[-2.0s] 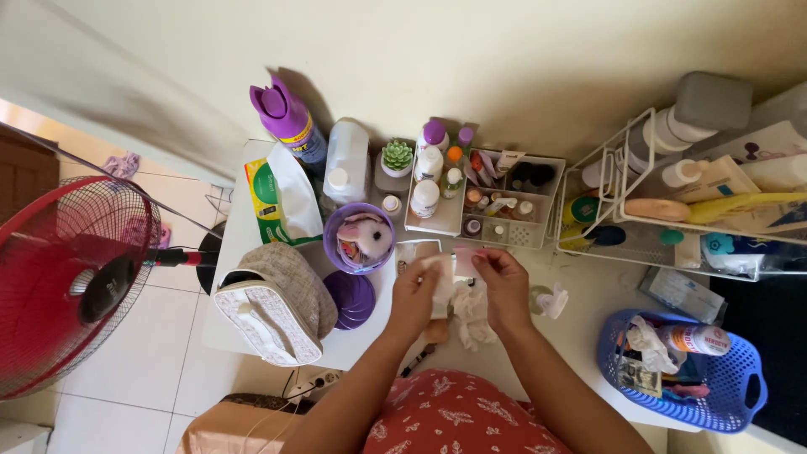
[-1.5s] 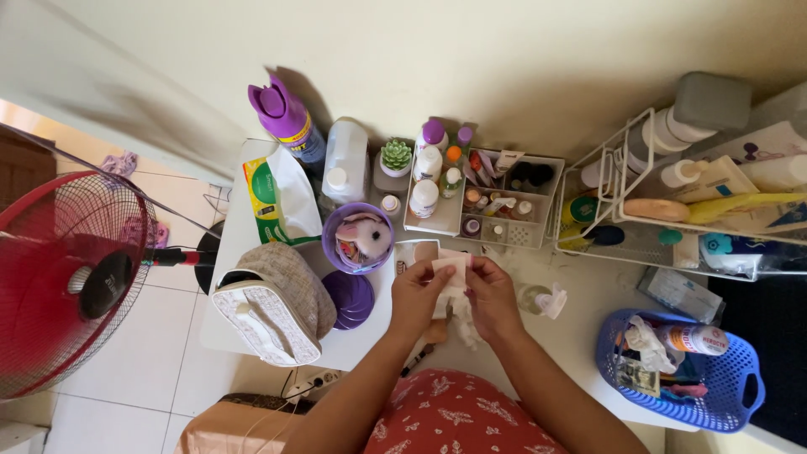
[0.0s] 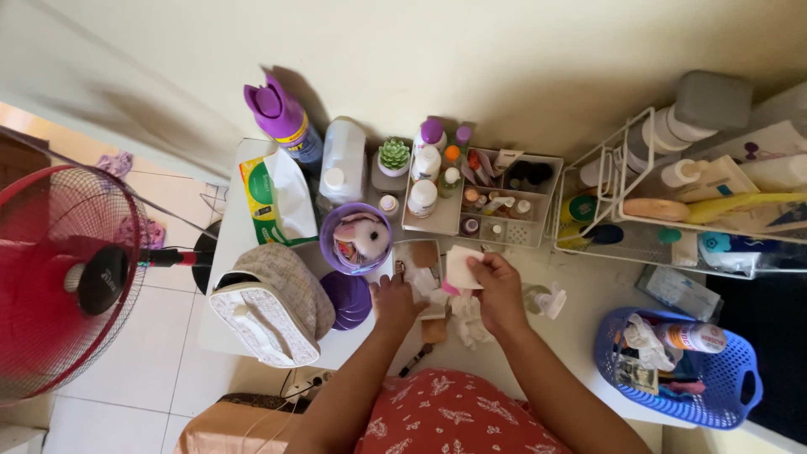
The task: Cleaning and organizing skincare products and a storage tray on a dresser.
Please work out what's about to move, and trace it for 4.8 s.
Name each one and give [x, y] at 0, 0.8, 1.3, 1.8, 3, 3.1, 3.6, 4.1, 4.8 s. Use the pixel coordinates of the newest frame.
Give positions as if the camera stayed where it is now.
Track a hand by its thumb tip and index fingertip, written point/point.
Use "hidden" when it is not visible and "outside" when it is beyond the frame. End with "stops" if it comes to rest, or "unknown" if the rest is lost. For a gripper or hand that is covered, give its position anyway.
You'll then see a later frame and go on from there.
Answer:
stack of white cotton pads: [464, 267] [435, 288] [442, 282] [451, 281] [430, 285] [436, 292] [435, 294] [396, 296] [400, 295]
left hand: [425, 306]/[403, 292] [432, 291]/[430, 279] [426, 269]/[430, 270] [447, 272]/[441, 270] [434, 275]/[446, 267] [442, 283]/[455, 276] [427, 270]/[444, 268] [388, 271]/[396, 271] [402, 279]/[416, 276]
right hand: [473, 259]/[474, 261] [442, 311]/[443, 307] [451, 283]/[450, 284] [466, 264]/[461, 260] [460, 268]/[455, 249] [452, 273]/[443, 252] [442, 279]/[440, 266] [452, 253]/[464, 245] [404, 327]/[400, 306]

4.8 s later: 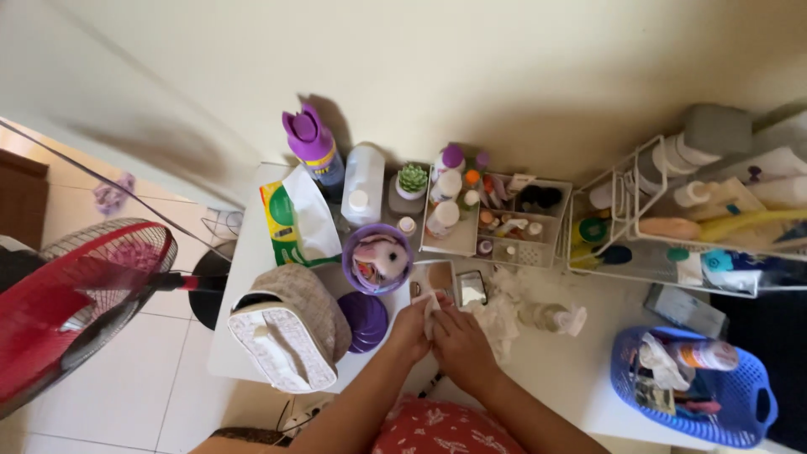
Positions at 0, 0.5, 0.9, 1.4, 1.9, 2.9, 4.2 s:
stack of white cotton pads: [429, 313] [436, 312] [449, 326] [403, 342] [405, 336] [399, 349] [451, 297]
left hand: [428, 297]/[441, 295] [438, 302]/[451, 294] [452, 312]/[460, 302] [396, 327]/[403, 315] [399, 318]/[407, 309] [390, 329]/[398, 323] [442, 286]/[449, 276]
right hand: [436, 343]/[433, 322] [439, 338]/[443, 325] [464, 309]/[448, 288] [449, 302]/[448, 287] [468, 300]/[469, 290] [442, 300]/[445, 283] [470, 309]/[472, 285]

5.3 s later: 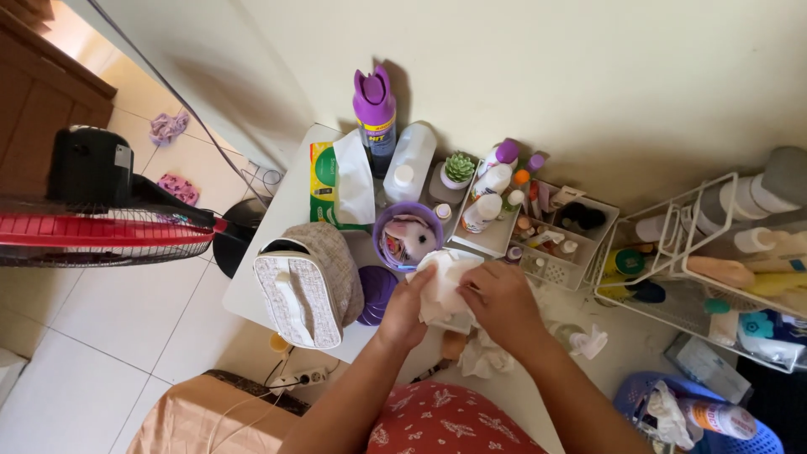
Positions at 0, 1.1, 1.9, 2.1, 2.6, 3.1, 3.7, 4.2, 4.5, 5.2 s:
left hand: [430, 268]/[445, 264] [429, 268]/[449, 264] [452, 289]/[455, 273] [457, 296]/[459, 275] [461, 300]/[461, 275] [454, 291]/[453, 272] [445, 279]/[441, 262] [457, 297]/[455, 272] [461, 298]/[457, 271] [451, 291]/[451, 270]
right hand: [460, 292]/[468, 283] [462, 286]/[466, 271] [465, 288]/[471, 278] [462, 286]/[471, 279] [473, 274]/[478, 268] [486, 284]/[488, 277] [467, 296]/[466, 285] [457, 285]/[460, 276] [478, 274]/[476, 256] [472, 292]/[475, 282]

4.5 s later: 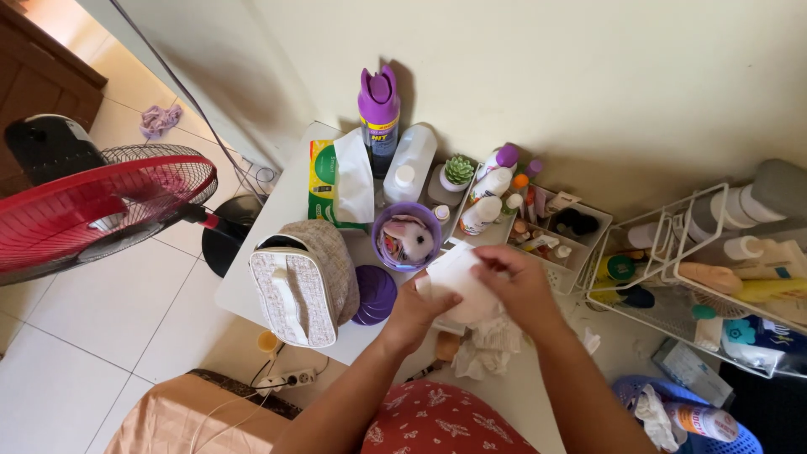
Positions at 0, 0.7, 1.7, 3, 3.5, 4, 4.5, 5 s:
left hand: [457, 298]/[454, 271] [447, 290]/[448, 271] [438, 272]/[445, 262] [440, 275]/[444, 268] [442, 274]/[443, 269] [444, 285]/[442, 264] [413, 261]/[437, 259] [411, 259]/[461, 265]
right hand: [475, 274]/[473, 256] [470, 292]/[473, 282] [505, 254]/[505, 237] [491, 277]/[486, 262] [467, 275]/[473, 270] [483, 270]/[479, 245] [473, 277]/[467, 254] [460, 282]/[482, 241]

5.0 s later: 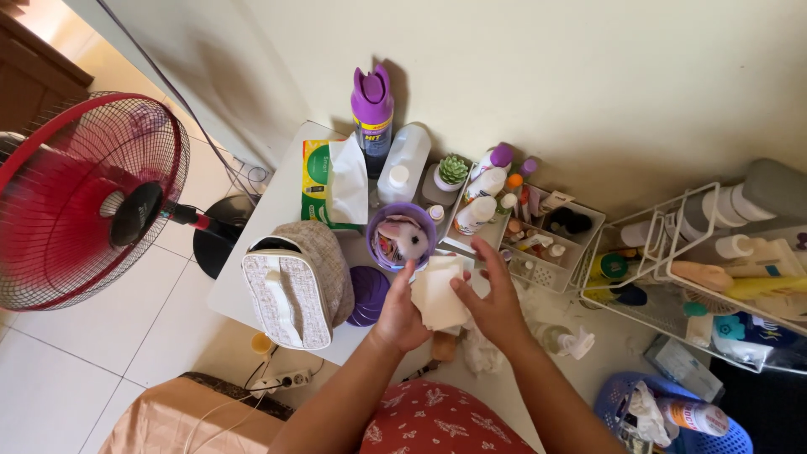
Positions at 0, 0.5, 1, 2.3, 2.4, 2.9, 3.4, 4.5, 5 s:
stack of white cotton pads: [440, 291] [439, 320] [426, 287] [388, 342] [388, 336] [432, 311] [435, 322] [433, 317] [406, 294]
left hand: [407, 259]/[457, 265] [408, 258]/[471, 289] [425, 283]/[442, 272] [385, 336]/[385, 327] [388, 332]/[385, 323] [430, 308]/[424, 296] [432, 317]/[428, 308] [420, 310]/[428, 309] [401, 298]/[395, 281]
right hand: [456, 281]/[477, 240] [441, 316]/[437, 277] [469, 282]/[467, 251] [453, 293]/[440, 287] [478, 281]/[473, 270] [497, 330]/[515, 311] [484, 321]/[488, 309] [438, 338]/[437, 323] [471, 351]/[468, 339]

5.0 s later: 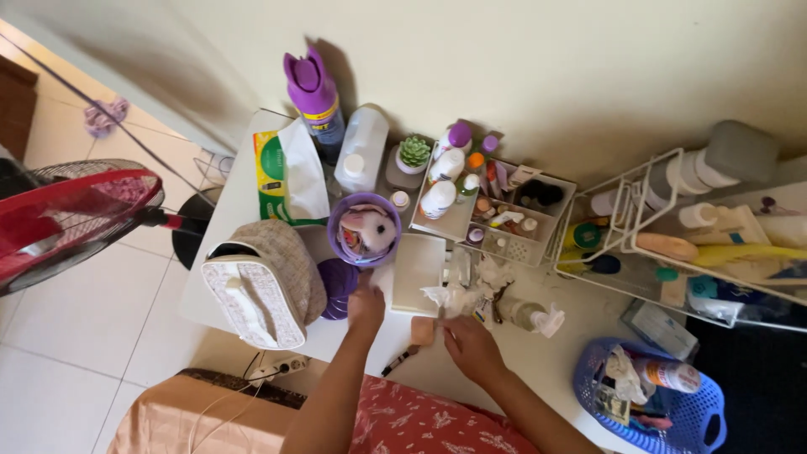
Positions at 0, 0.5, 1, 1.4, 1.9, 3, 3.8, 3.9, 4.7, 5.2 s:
white rectangular storage tray: [419, 274] [419, 274] [443, 281] [447, 266] [450, 262] [430, 270] [332, 255] [301, 245] [258, 221] [345, 224]
small clear spray bottle with white trigger: [535, 317] [535, 317] [521, 313] [505, 348] [512, 383] [534, 312] [534, 287] stops
white tissue sheet: [304, 170] [304, 170] [304, 170] [304, 170] [304, 170] [304, 170] [304, 170] [304, 170] [255, 171] [387, 170]
left hand: [378, 284]/[370, 268] [407, 300]/[394, 303] [410, 297]/[397, 291] [405, 285]/[399, 273] [405, 287]/[396, 270] [386, 296]/[405, 275] [287, 284]/[309, 267] [263, 279]/[286, 262] [215, 249]/[237, 230] [316, 244]/[320, 226]
right hand: [446, 335]/[443, 324] [507, 343]/[522, 349] [506, 300]/[522, 280] [463, 302]/[474, 290] [461, 337]/[465, 313] [529, 295]/[549, 276] [477, 251]/[491, 234] [414, 235]/[422, 218] [278, 173]/[262, 156] [343, 246]/[329, 217]

